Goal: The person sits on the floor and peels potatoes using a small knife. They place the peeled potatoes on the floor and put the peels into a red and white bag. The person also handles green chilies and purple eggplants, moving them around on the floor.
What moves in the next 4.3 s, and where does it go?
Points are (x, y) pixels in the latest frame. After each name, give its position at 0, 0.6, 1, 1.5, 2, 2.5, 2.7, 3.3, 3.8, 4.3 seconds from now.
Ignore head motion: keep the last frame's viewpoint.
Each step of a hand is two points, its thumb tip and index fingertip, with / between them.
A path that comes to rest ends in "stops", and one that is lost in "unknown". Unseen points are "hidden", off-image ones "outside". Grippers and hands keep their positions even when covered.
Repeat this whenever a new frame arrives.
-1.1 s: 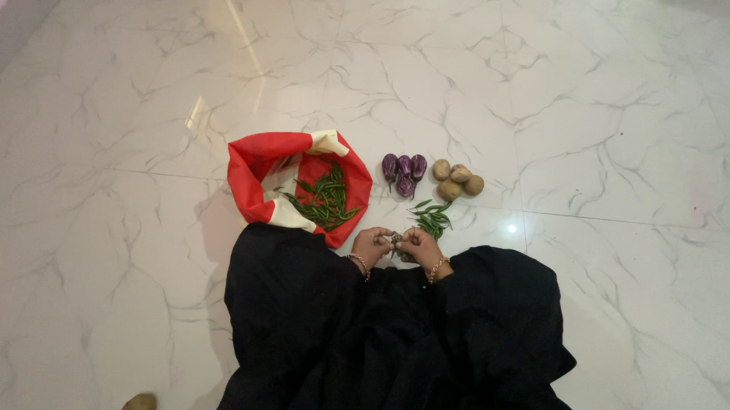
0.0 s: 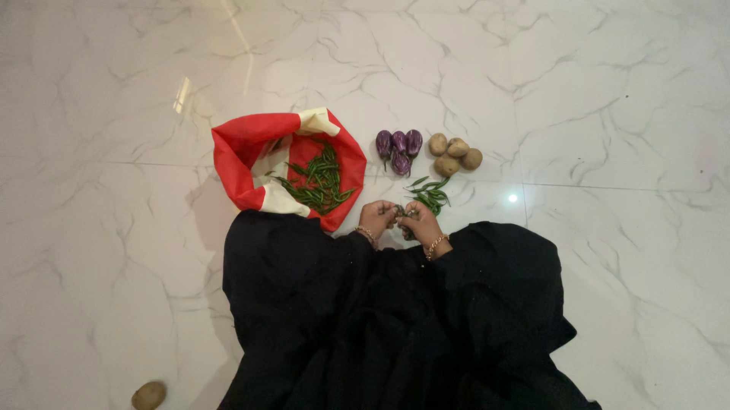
green chili: (399, 213) (428, 211) hidden hidden hidden hidden hidden hidden hidden hidden
handful of green chilies: (310, 196) (310, 196) (310, 196) (305, 179) (331, 196) (382, 231) (376, 231) (380, 229) stops
small bunch of chili stems: (407, 231) (429, 226) (402, 241) (418, 219) (404, 222) (404, 226) (397, 234) (402, 221) stops
left hand: (396, 208)/(396, 208) (379, 180)/(377, 173) (310, 191)/(308, 191) (313, 193)/(311, 190) (341, 198)/(338, 185) (386, 241)/(395, 235) (383, 236)/(393, 231) (383, 240)/(394, 231) (386, 240)/(396, 228) (384, 234)/(392, 221)
right hand: (399, 220)/(405, 213) (427, 209)/(434, 205) (403, 247)/(400, 239) (420, 225)/(418, 220) (407, 228)/(404, 210) (398, 229)/(397, 218) (390, 234)/(389, 225) (395, 224)/(395, 215) stops

